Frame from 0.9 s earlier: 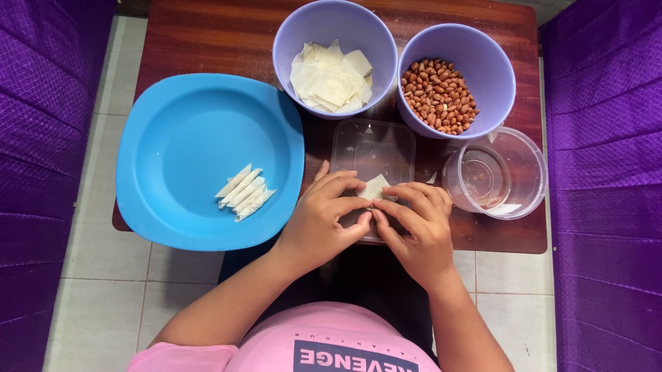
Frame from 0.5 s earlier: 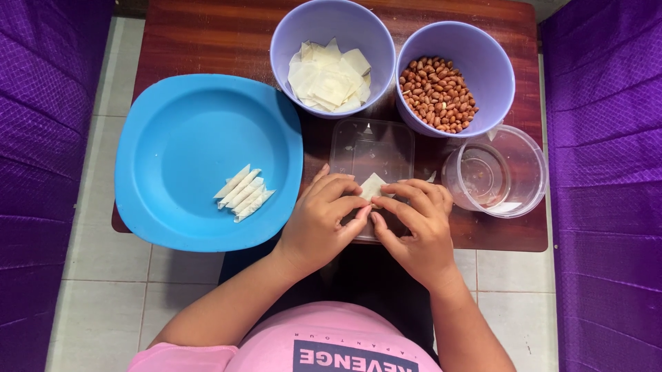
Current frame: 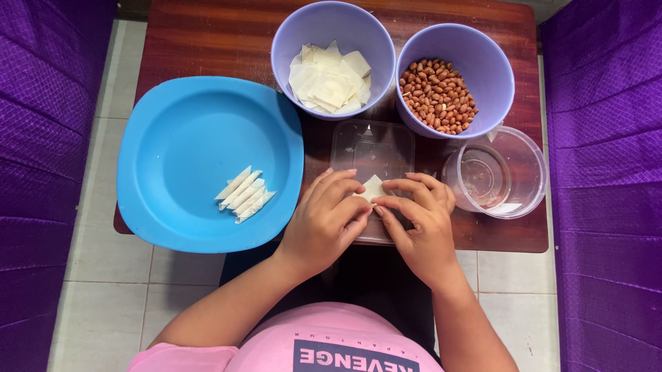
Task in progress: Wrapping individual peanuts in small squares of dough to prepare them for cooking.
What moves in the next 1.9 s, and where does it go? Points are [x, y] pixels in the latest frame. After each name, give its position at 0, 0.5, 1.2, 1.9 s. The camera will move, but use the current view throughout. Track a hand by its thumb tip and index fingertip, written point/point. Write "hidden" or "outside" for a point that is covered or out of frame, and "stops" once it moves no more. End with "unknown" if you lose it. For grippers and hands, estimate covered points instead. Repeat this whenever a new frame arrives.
left hand: [367, 210]/[365, 209] [371, 208]/[370, 205] [369, 209]/[375, 192] [372, 210]/[367, 203]

